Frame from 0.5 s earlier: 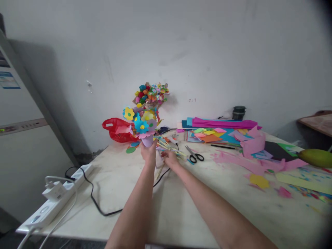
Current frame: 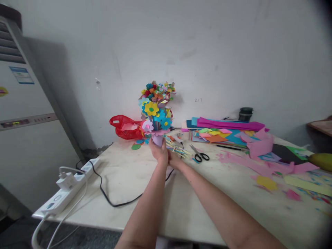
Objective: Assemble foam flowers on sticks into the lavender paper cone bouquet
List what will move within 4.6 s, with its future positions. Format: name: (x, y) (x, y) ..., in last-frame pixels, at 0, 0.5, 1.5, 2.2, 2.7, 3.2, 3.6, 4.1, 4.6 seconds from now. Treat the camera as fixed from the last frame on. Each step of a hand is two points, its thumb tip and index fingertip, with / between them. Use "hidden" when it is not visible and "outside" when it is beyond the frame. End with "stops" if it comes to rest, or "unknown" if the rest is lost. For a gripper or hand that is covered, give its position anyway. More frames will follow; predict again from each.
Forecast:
foam flower bouquet in lavender paper cone: (156, 122) (154, 122) (149, 124) (154, 122) (156, 123) (163, 124) (165, 125) stops
light blue foam flower on stick: hidden hidden hidden (193, 123) (219, 107) (201, 115) (198, 116) (194, 120) (193, 120)
left hand: (164, 138)/(153, 137) (163, 139)/(158, 137) (157, 140)/(152, 138) (159, 138)/(154, 139) (158, 140)/(154, 141) (164, 141)/(159, 142) stops

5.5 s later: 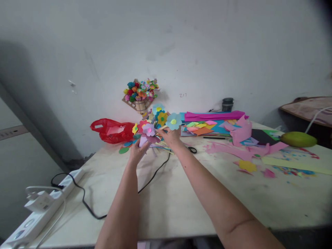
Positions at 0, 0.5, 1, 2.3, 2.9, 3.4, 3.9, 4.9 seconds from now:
light blue foam flower on stick: (173, 125) (172, 129) (171, 129) (164, 118) (168, 121) (166, 122) (162, 119) (161, 121)

